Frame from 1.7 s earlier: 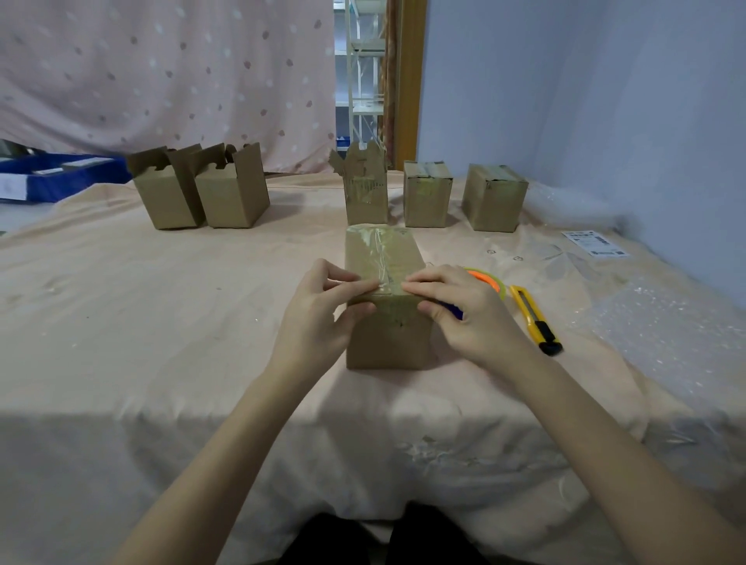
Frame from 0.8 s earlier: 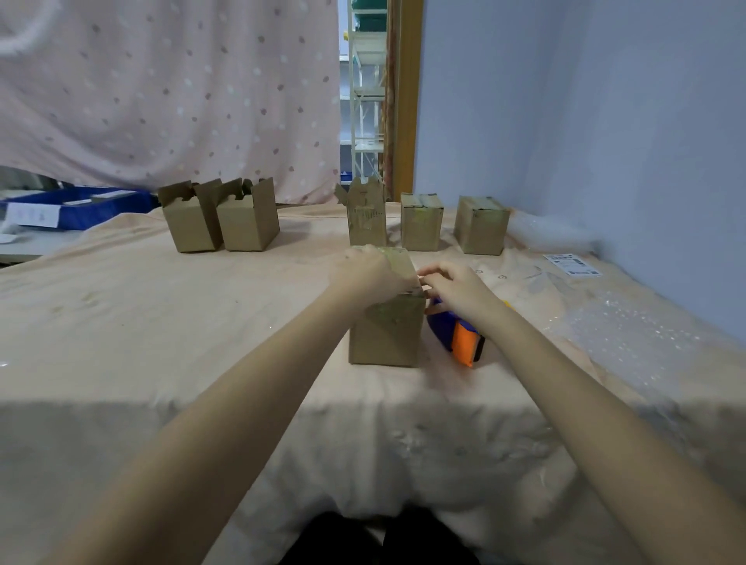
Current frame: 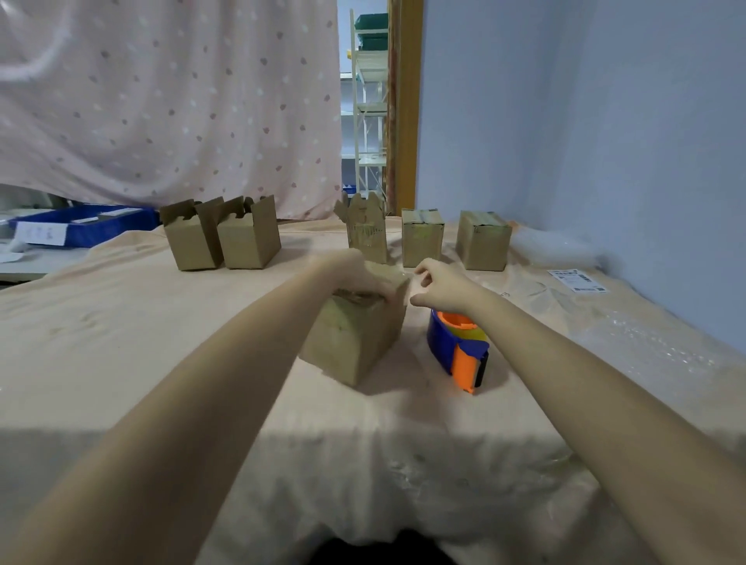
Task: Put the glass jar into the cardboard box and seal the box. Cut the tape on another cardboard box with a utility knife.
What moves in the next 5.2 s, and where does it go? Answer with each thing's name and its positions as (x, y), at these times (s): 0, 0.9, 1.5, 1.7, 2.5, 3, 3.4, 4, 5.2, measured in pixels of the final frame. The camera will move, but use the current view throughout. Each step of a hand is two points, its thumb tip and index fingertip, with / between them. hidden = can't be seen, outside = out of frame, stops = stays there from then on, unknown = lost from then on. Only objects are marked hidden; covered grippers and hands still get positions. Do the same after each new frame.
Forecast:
taped cardboard box with smooth top: (356, 323) (323, 313) (288, 250) (296, 243) stops
worn cardboard box with taped seam: (422, 238) (422, 238) (422, 238) (422, 238) (422, 238) (422, 238) (422, 238) (424, 232) (404, 251)
left hand: (397, 297)/(362, 278) (303, 323)/(265, 273) (289, 242)/(259, 223) (302, 236)/(269, 225) (315, 232)/(279, 219) (343, 247)/(337, 238) (388, 248)/(379, 245) (443, 247)/(396, 226) (416, 263)/(370, 232)
right hand: (409, 300)/(415, 271) (349, 311)/(349, 278) (316, 245)/(331, 241) (311, 242)/(323, 238) (317, 249)/(318, 250) (366, 244)/(373, 245) (412, 234)/(439, 222) (448, 242)/(443, 243) (453, 264)/(447, 269)

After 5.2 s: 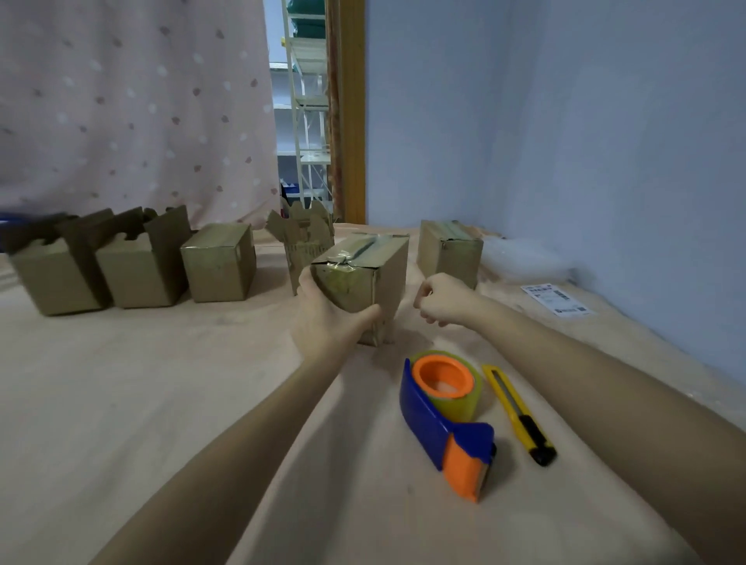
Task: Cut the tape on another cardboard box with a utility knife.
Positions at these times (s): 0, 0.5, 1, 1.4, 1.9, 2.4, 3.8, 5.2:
worn cardboard box with taped seam: (362, 285) (321, 376) (352, 390) (370, 381) (362, 388) (360, 405) (357, 469) (351, 484)
blue and orange tape dispenser: (446, 414) (446, 418) (477, 303) (473, 310) (496, 328) (504, 336) hidden hidden
yellow utility knife: (519, 414) (519, 414) (519, 414) (519, 414) (519, 414) (513, 410) (382, 351) (351, 398)
left hand: (380, 305)/(315, 263) (314, 415)/(255, 334) (302, 428)/(284, 333) (304, 429)/(310, 329) (287, 433)/(306, 334) (316, 448)/(288, 320) (310, 480)/(280, 416) (286, 498)/(273, 451)
right hand: (428, 301)/(419, 305) (400, 400)/(430, 394) (456, 321)/(470, 321) (474, 330)/(452, 323) (536, 372)/(509, 358) (489, 398)/(511, 392) (392, 373)/(378, 381) (365, 413)/(411, 406)

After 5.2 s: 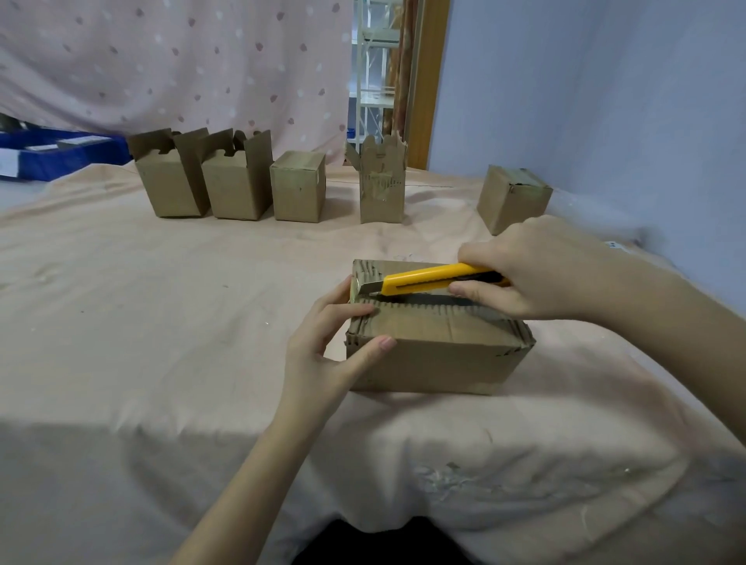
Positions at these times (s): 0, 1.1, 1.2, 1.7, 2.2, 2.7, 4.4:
yellow utility knife: (437, 278) (442, 278) (442, 279) (446, 280) (448, 282) (453, 299) (606, 272)
left hand: (389, 332)/(375, 306) (385, 331)/(376, 310) (387, 331)/(378, 310) (386, 332)/(375, 312) (387, 331)/(376, 312) (386, 332)/(379, 314) (403, 304)/(402, 303)
right hand: (452, 285)/(490, 283) (456, 285)/(495, 276) (448, 279)/(497, 274) (467, 296)/(503, 276) (469, 295)/(506, 277) (464, 298)/(494, 282) (629, 280)/(677, 289)

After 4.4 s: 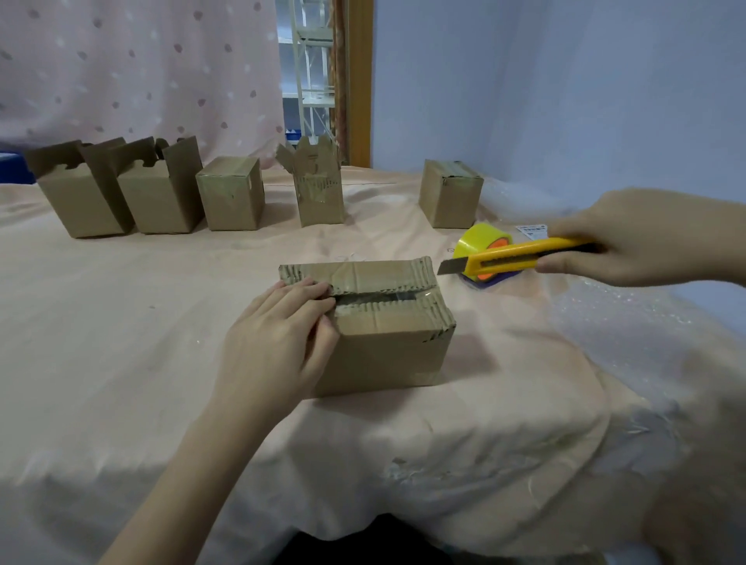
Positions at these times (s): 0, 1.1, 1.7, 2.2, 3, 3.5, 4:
yellow utility knife: (521, 255) (518, 303) (512, 308) (510, 309) (514, 309) (528, 304) (525, 301)
left hand: (325, 307)/(331, 305) (369, 286)/(396, 260) (418, 272)/(404, 269) (416, 264)/(403, 265) (398, 275)/(387, 270) (448, 308)/(412, 297) (449, 313)/(411, 296)
right hand: (534, 262)/(575, 266) (519, 287)/(538, 332) (514, 295)/(517, 332) (515, 292)/(495, 322) (509, 293)/(520, 326) (523, 290)/(542, 317) (530, 288)/(517, 310)

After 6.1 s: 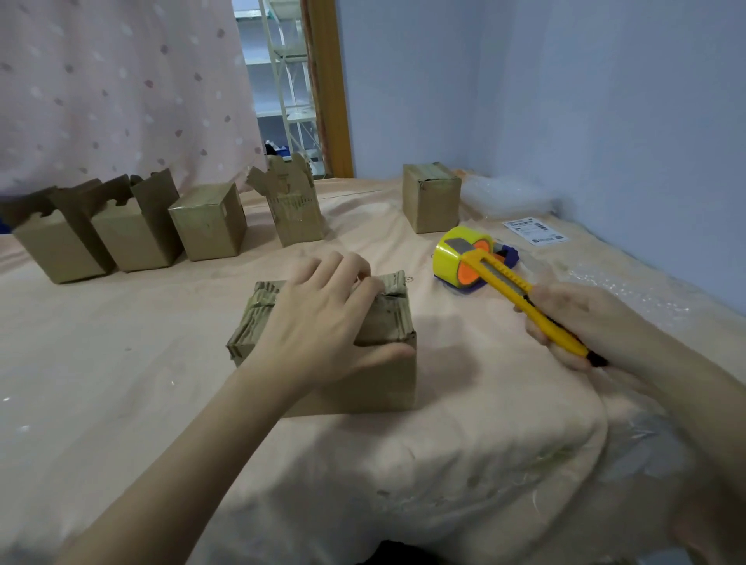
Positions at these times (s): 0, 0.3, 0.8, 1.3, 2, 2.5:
worn cardboard box with taped seam: (329, 344) (327, 347) (331, 340) (310, 347) (308, 334) (303, 359)
yellow utility knife: (528, 302) (447, 275) (422, 272) (399, 333) (397, 251) (435, 316)
left hand: (415, 339)/(372, 285) (374, 349)/(345, 364) (386, 379)/(325, 363) (300, 335)/(285, 303) (358, 368)/(243, 334) (289, 372)/(244, 328)
right hand: (524, 289)/(512, 316) (442, 267)/(438, 288) (418, 266)/(414, 279) (392, 327)/(390, 339) (393, 237)/(393, 260) (421, 302)/(417, 320)

